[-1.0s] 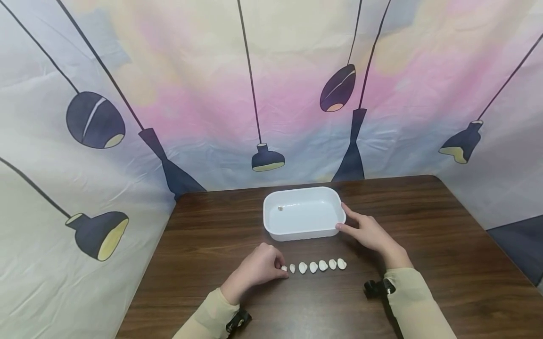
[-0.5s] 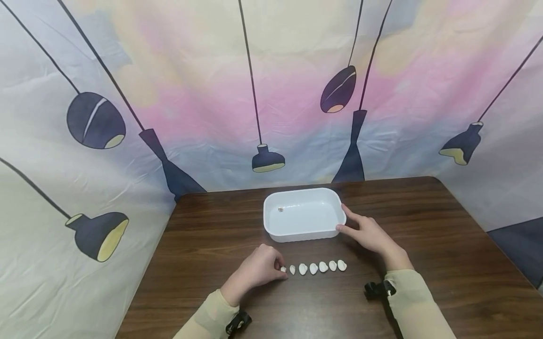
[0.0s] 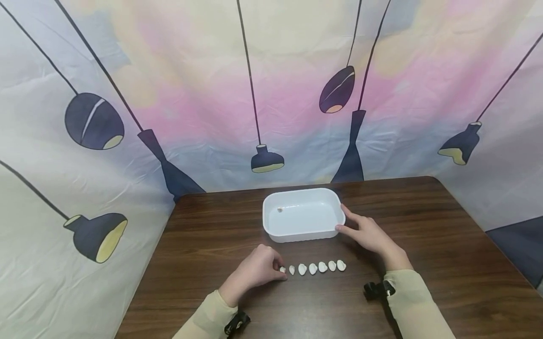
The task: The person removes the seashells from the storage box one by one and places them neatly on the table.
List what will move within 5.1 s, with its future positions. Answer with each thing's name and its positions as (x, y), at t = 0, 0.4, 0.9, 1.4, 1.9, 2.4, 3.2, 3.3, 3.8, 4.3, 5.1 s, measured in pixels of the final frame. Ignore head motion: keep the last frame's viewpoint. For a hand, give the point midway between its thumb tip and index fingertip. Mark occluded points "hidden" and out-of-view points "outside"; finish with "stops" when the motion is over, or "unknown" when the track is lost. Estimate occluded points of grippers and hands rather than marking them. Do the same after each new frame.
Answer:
left hand: (278, 275) (278, 259) (281, 216) (278, 209) (289, 214) (288, 219) (290, 213) (290, 214) (289, 218) (289, 207) (271, 219)

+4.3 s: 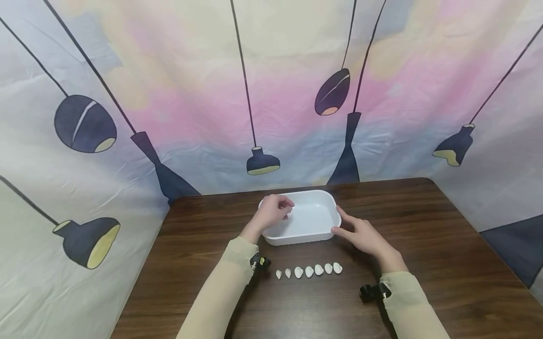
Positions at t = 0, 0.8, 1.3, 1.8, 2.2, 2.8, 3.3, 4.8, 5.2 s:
tiny white seashell with brownish underside: hidden (273, 220) (260, 248) (265, 267) (269, 274) (267, 276) (267, 276) (268, 275) (271, 274)
left hand: (285, 209) (267, 222) (254, 248) (258, 268) (260, 276) (261, 281) (260, 280) (261, 280) (264, 278)

